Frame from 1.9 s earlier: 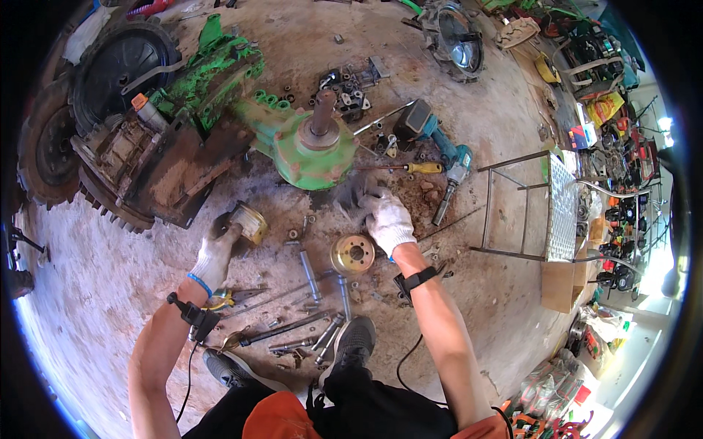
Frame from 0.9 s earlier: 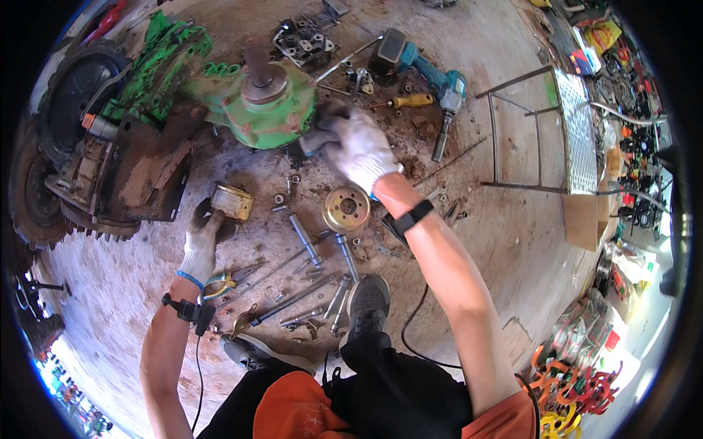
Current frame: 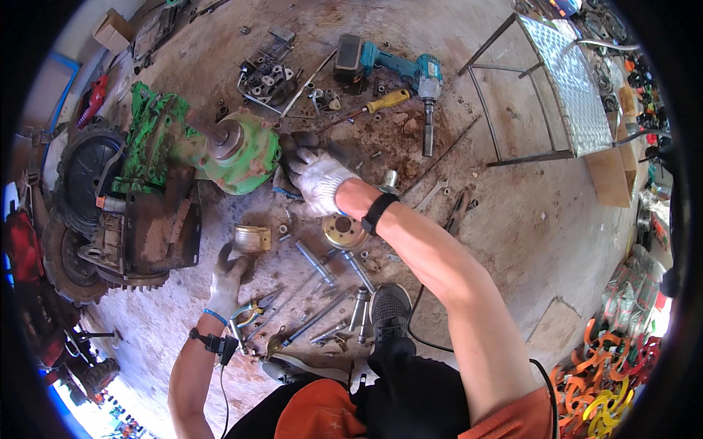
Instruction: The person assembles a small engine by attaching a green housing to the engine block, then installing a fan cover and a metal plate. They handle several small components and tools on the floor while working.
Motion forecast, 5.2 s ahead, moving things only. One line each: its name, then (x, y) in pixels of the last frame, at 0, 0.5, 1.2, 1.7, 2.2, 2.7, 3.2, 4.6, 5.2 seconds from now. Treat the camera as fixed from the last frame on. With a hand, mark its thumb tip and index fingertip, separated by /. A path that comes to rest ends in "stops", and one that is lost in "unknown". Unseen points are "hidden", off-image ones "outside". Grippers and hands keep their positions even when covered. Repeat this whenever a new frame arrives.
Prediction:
bunch of dirty glove rags: (294, 162) (283, 166) (302, 197) (290, 151) (310, 167) (302, 183) (313, 186) stops
left hand: (244, 258)/(229, 243) (190, 252)/(172, 223) (195, 215)/(179, 185) (173, 233)/(156, 201) (204, 232)/(194, 202) (215, 294)/(205, 267) (259, 299)/(255, 277) (209, 219)/(202, 198) (205, 204)/(198, 196)
right hand: (296, 204)/(294, 175) (304, 180)/(298, 176) (296, 246)/(296, 227) (301, 158)/(298, 150) (304, 215)/(305, 204) (299, 221)/(300, 207) (314, 156)/(289, 160) (293, 162)/(265, 174) (250, 198)/(239, 189)

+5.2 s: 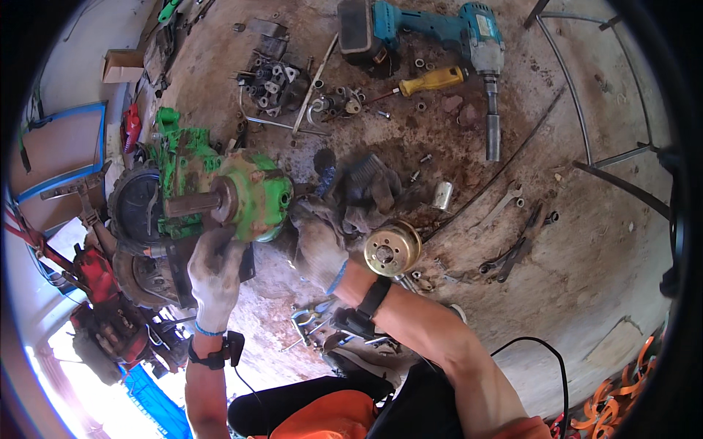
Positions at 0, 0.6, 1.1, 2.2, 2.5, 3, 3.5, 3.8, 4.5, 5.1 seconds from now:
left hand: (236, 244)/(229, 234) (232, 255)/(224, 244) (241, 251)/(232, 246) (327, 308)/(321, 288) (326, 312)/(326, 292) (303, 308)/(300, 296) (320, 311)/(319, 297) (336, 323)/(332, 313) (366, 300)/(367, 290) (336, 294)/(335, 285)
right hand: (292, 213)/(280, 204) (287, 212)/(267, 201) (290, 215)/(271, 210) (311, 212)/(313, 191) (351, 205)/(355, 191) (428, 217)/(430, 206) (424, 280)/(444, 265) (419, 276)/(442, 262) (514, 309)/(518, 301) (513, 252)/(535, 242)

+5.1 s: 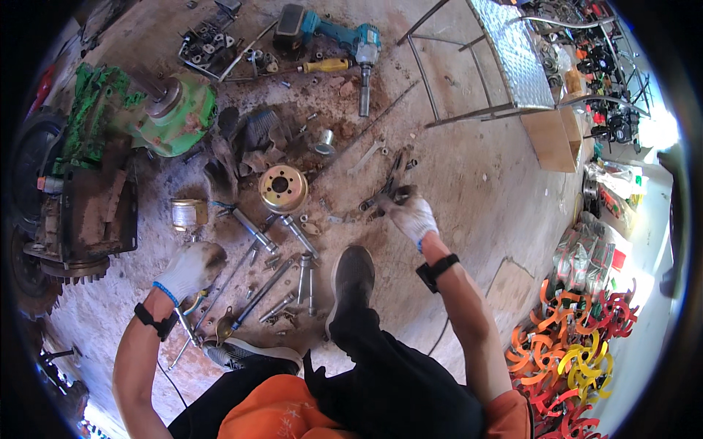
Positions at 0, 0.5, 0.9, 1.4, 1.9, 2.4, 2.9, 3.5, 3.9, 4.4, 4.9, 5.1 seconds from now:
engine with green gearbox housing: (110, 148) (110, 148) (110, 148) (110, 148) (110, 148) (110, 148) (110, 148) (110, 148) (110, 148) (100, 160) (104, 171) (105, 188)
flat dark metal bar: (393, 184) (416, 216) (411, 213) stops
dark ring wrench: (386, 183) (386, 183) (383, 197) (174, 245) (142, 206) (150, 192) (227, 254) (222, 273) stops
left hand: (223, 265)/(220, 259) (225, 270)/(223, 260) (241, 273)/(234, 256) (160, 229)/(197, 230) (132, 260)/(145, 255) (157, 249)/(164, 226) (220, 287)/(217, 276) (92, 226)/(76, 204) (67, 213)/(47, 192) (72, 239)/(48, 222) (77, 272)/(53, 260) (78, 273)/(52, 260)
right hand: (385, 203)/(402, 198) (409, 224)/(415, 223) (393, 201)/(388, 188) (208, 248)/(196, 241) (199, 203)/(195, 186) (196, 181)/(191, 165) (258, 198)/(254, 180) (281, 133)/(280, 109) (163, 109)/(163, 75) (166, 129)/(157, 108) (147, 165)/(139, 139) (175, 140)/(156, 108)

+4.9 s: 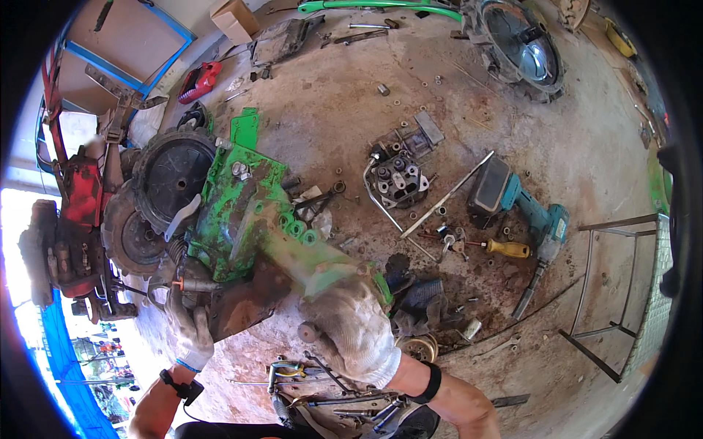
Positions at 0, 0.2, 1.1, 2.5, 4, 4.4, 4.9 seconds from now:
long steel ring wrench: (317, 198) (317, 198) (317, 198) hidden (325, 336) (327, 338) (333, 347)
left hand: (197, 310)/(174, 286) (198, 314)/(174, 288) (207, 317)/(183, 290) (209, 293)/(184, 272) (212, 297)/(182, 275) (320, 382)/(322, 370) (313, 361)/(322, 348)
right hand: (305, 332)/(304, 307) (340, 334)/(329, 299) (336, 208)/(340, 195) unknown

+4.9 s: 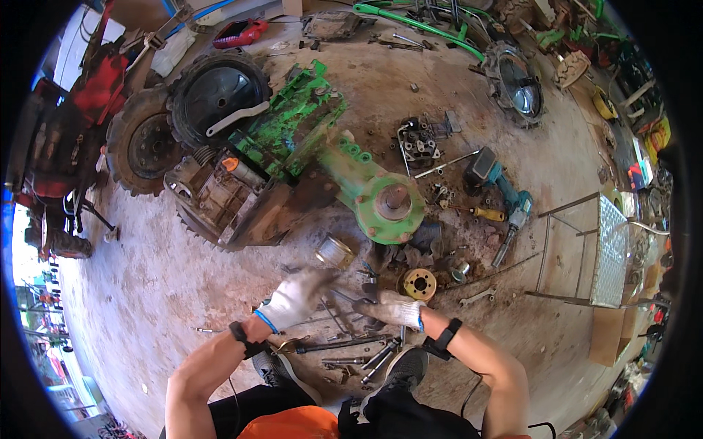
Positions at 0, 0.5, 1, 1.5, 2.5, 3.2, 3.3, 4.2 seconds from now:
long steel ring wrench: (333, 286) (345, 240) (344, 229) (328, 220) (338, 231) (342, 237) stops
left hand: (324, 288)/(334, 275) (333, 252)/(340, 236) (347, 253)/(349, 243) (330, 227)/(325, 211) (331, 241)/(342, 230) (347, 235)/(336, 241) stops
right hand: (355, 310)/(361, 302) (406, 267)/(408, 252) (402, 253)/(409, 233) (402, 254)/(408, 234) (395, 216)/(413, 182) (377, 211)/(386, 181) stops

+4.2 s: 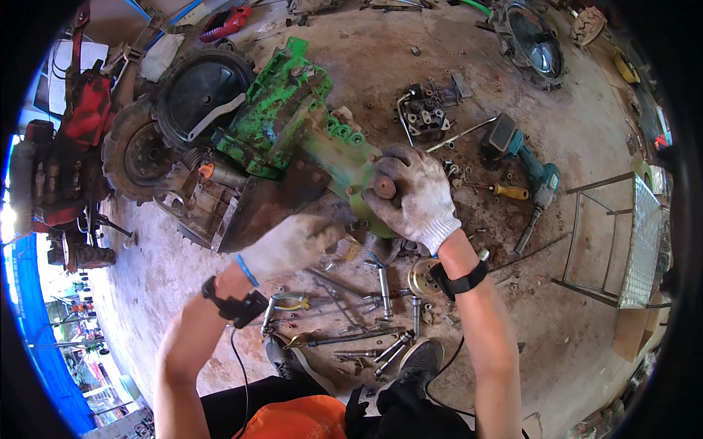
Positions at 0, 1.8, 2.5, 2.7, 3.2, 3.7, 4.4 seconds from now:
long steel ring wrench: (338, 229) (384, 254) (369, 233) (370, 229) (372, 236) (371, 241) (377, 258)
left hand: (338, 230)/(331, 240) (390, 254)/(397, 253) (370, 234)/(356, 241) (368, 234)/(352, 242) (371, 243)/(358, 252) (372, 245)/(362, 256) (384, 271)/(380, 274)
right hand: (372, 198)/(380, 171) (383, 202)/(388, 164) (395, 249)/(407, 166) (393, 249)/(402, 164) (394, 253)/(400, 168) (378, 215)/(373, 176) (361, 212)/(363, 181)

